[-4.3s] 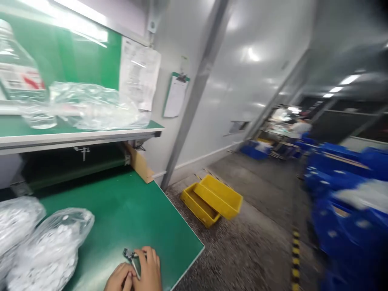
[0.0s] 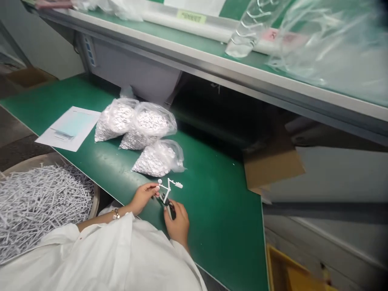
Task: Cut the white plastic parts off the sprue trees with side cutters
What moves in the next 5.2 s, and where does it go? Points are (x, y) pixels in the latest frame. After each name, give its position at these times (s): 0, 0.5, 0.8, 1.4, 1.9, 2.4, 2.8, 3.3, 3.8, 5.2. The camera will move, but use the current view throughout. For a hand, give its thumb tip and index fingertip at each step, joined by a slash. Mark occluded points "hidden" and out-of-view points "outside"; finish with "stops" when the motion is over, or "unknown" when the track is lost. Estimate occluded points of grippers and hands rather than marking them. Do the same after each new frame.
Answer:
black-handled side cutters: (169, 207) (169, 204) (170, 203) (170, 204) (171, 206) (171, 204) (168, 199) (168, 198) (168, 198) (171, 200)
white plastic sprue tree: (169, 186) (172, 198) (171, 200) (170, 201) (170, 207) (168, 203) (167, 201) (167, 201) (174, 191) (162, 186)
left hand: (160, 189)/(159, 187) (161, 190)/(165, 188) (162, 192)/(165, 190) (162, 193)/(165, 192) (163, 194)/(166, 193) (162, 193)/(166, 192) (152, 147)/(153, 142) (168, 175)/(174, 168) (165, 186)/(168, 186) (168, 192)/(165, 191)

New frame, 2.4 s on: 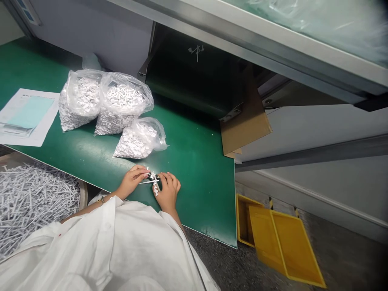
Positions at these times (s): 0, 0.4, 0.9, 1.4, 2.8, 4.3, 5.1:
white plastic sprue tree: (154, 181) (153, 180) (153, 180) (158, 170) (146, 167) (145, 166) (149, 166)
left hand: (146, 173)/(150, 171) (124, 128)/(126, 122) (149, 155)/(155, 147) (149, 167)/(152, 165) (152, 171)/(150, 171) (151, 172)/(149, 171) (151, 135)/(151, 134)

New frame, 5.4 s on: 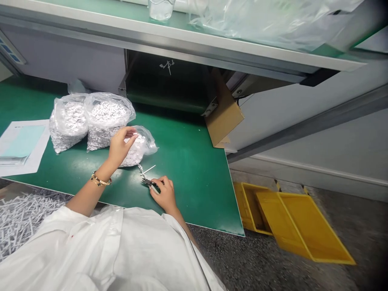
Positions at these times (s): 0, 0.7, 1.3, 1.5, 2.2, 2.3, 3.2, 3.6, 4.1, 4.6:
white plastic sprue tree: (144, 172) (144, 172) (144, 172) (149, 173) (151, 173) (150, 171) (149, 168) (149, 169) (147, 168) (159, 161)
left hand: (137, 135)/(136, 132) (133, 140)/(131, 135) (140, 170)/(142, 171) (142, 175)/(144, 176) (141, 177)/(144, 174) (142, 176)/(144, 174) (142, 179)/(146, 176) stops

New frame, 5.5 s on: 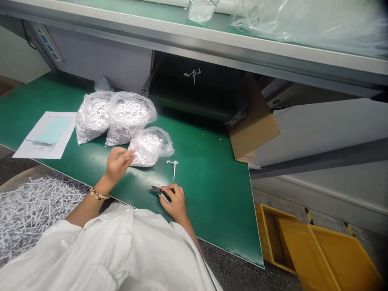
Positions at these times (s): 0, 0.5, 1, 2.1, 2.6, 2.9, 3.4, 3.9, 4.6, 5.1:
black-handled side cutters: (162, 193) (160, 192) (165, 195) (170, 196) (171, 194) (170, 194) stops
left hand: (133, 156)/(134, 149) (89, 97)/(82, 88) (164, 167)/(170, 164) (56, 197)/(64, 187) (24, 225)/(19, 222) (18, 234)/(5, 236) (12, 251)/outside outside (15, 272)/outside (7, 266)/outside

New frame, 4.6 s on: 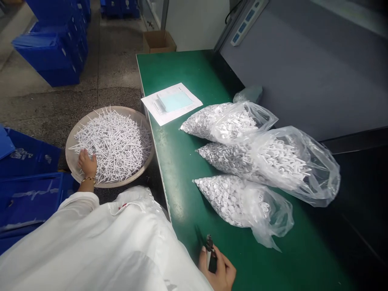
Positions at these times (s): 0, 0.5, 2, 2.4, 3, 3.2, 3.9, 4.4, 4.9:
black-handled side cutters: (211, 254) (210, 254) hidden (373, 273) (237, 281) (233, 290) (219, 256) stops
white plastic sprue tree: hidden hidden outside outside (254, 261) (247, 267) (242, 261) (241, 263) (240, 259)
left hand: (95, 155)/(85, 149) (96, 149)/(91, 142) unknown
right hand: (205, 248)/(213, 243) (205, 248)/(211, 245) outside (365, 258)/(361, 247) (231, 275)/(237, 265) (225, 285)/(237, 277) (216, 258)/(222, 253) stops

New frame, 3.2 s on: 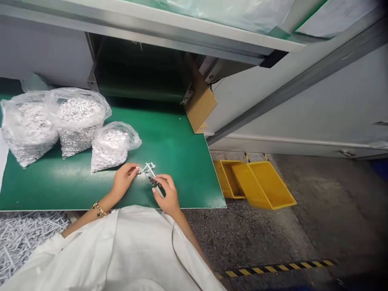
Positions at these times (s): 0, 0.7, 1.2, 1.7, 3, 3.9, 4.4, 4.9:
black-handled side cutters: (157, 185) (148, 181) (149, 182) (149, 181) (146, 181) (151, 181) (153, 180) (154, 183)
white plastic sprue tree: (149, 169) (148, 169) (149, 169) (148, 169) (157, 168) stops
left hand: (139, 169)/(140, 167) (138, 174)/(138, 172) (139, 174)/(139, 173) (140, 174)/(140, 173) (139, 173)/(138, 174) (116, 160)/(116, 155) (29, 128)/(20, 123) (66, 130)/(58, 122)
right hand: (154, 189)/(151, 179) (148, 184)/(147, 177) (149, 184)/(147, 178) (150, 183)/(148, 178) (148, 183)/(147, 177) (150, 182)/(149, 178) stops

